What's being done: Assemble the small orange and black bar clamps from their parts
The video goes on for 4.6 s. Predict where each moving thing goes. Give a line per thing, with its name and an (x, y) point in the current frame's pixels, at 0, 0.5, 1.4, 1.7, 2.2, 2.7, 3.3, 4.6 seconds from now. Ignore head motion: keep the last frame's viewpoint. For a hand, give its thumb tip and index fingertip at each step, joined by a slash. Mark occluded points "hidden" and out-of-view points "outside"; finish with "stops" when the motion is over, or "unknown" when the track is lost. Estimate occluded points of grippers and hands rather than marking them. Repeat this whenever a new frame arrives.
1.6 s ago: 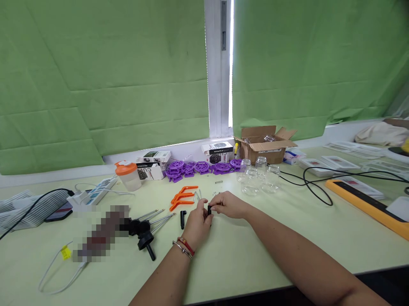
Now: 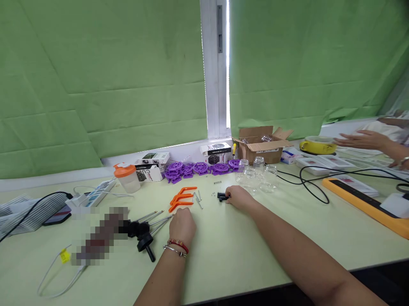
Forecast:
black plastic clamp piece: (223, 198) (218, 202) (208, 209) stops
left hand: (185, 221)/(188, 219) (202, 210)/(202, 204) (211, 212)/(211, 215) stops
right hand: (228, 202)/(227, 198) (222, 205)/(223, 205) (212, 217)/(213, 218) (220, 196)/(217, 196) (224, 186)/(221, 186) (221, 188)/(221, 189) (222, 188)/(221, 189) (211, 206)/(210, 208)

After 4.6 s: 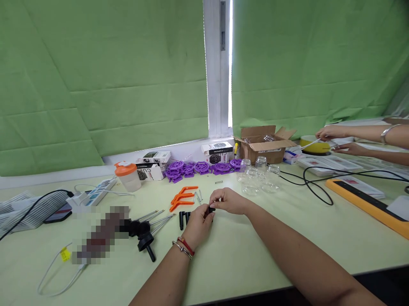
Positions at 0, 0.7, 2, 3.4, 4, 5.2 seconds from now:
small metal spring: hidden hidden hidden (218, 191) (211, 199) (211, 201)
right hand: (212, 206)/(211, 207) (224, 185)/(222, 186) (231, 199)/(224, 199) (223, 191)/(223, 190) (217, 197)/(213, 195) (219, 207)/(206, 199)

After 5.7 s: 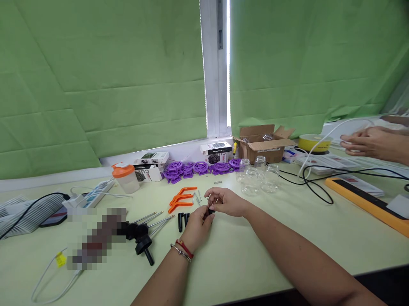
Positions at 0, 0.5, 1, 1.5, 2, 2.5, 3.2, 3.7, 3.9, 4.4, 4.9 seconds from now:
black plastic clamp piece: (210, 212) (210, 212) (209, 212) (209, 212) (209, 212) (209, 212) (209, 212) (208, 217) (206, 217) (198, 221) (191, 219)
left hand: (214, 215)/(211, 219) (215, 215)/(212, 219) (214, 216)/(213, 217) (213, 215)/(211, 220) (214, 215)/(211, 219) (214, 215)/(211, 220) (214, 215)/(211, 220) (210, 212)/(210, 214) (191, 204)/(194, 202) (189, 213)/(186, 213) (188, 210)/(187, 214)
right hand: (212, 209)/(205, 199) (212, 209)/(205, 202) (212, 209)/(206, 209) (212, 210)/(206, 208) (212, 210)/(211, 208) (213, 209)/(210, 209) (213, 209)/(210, 210) (210, 210)/(207, 208) (208, 209)/(205, 209) (198, 211)/(197, 212) (197, 210)/(197, 213)

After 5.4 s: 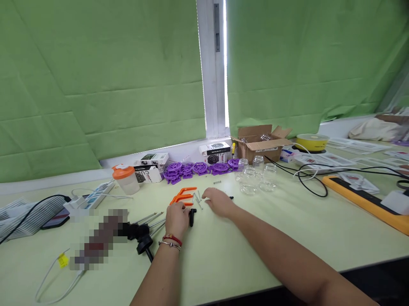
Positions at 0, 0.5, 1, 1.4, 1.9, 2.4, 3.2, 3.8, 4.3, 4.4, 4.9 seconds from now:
black plastic clamp piece: (231, 198) (223, 201) (205, 207) (208, 209) stops
left hand: (187, 208)/(186, 212) (212, 213)/(213, 214) (209, 209)/(211, 211) (211, 211)/(211, 215) stops
right hand: (208, 201)/(202, 201) (229, 204)/(227, 201) (208, 217)/(208, 214) (224, 194)/(221, 192) (227, 192)/(225, 193) (227, 192)/(225, 194) (223, 192)/(221, 196) (209, 202)/(207, 205) stops

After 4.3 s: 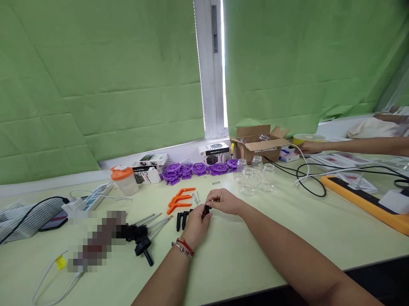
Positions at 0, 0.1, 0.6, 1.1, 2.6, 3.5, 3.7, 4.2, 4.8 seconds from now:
small metal spring: (216, 183) (216, 183) (216, 183) (216, 183) (216, 183) (216, 184) (217, 186) (214, 187) (207, 198)
right hand: (208, 204)/(206, 206) (208, 204)/(206, 206) (208, 204)/(206, 206) (208, 204)/(206, 206) (208, 204)/(206, 206) (220, 186)/(217, 187) (222, 187)/(218, 187) (212, 190)/(211, 184) (206, 200)/(205, 194)

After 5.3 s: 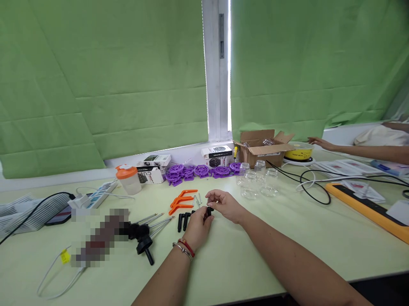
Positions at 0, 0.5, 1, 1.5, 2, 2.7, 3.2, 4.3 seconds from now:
black plastic clamp piece: (208, 212) (208, 212) (208, 212) (208, 211) (208, 211) (208, 211) (208, 211) (201, 222)
left hand: (213, 217)/(210, 219) (212, 216)/(210, 219) (212, 217)/(210, 219) (213, 216)/(210, 219) (212, 216)/(210, 219) (213, 216)/(210, 218) (211, 215)/(211, 213) (198, 213)/(199, 209)
right hand: (209, 205)/(206, 199) (210, 207)/(206, 204) (210, 207)/(206, 205) (211, 208)/(206, 206) (211, 208)/(206, 207) (211, 207)/(207, 208) (211, 211)/(208, 208) (203, 213)/(200, 215)

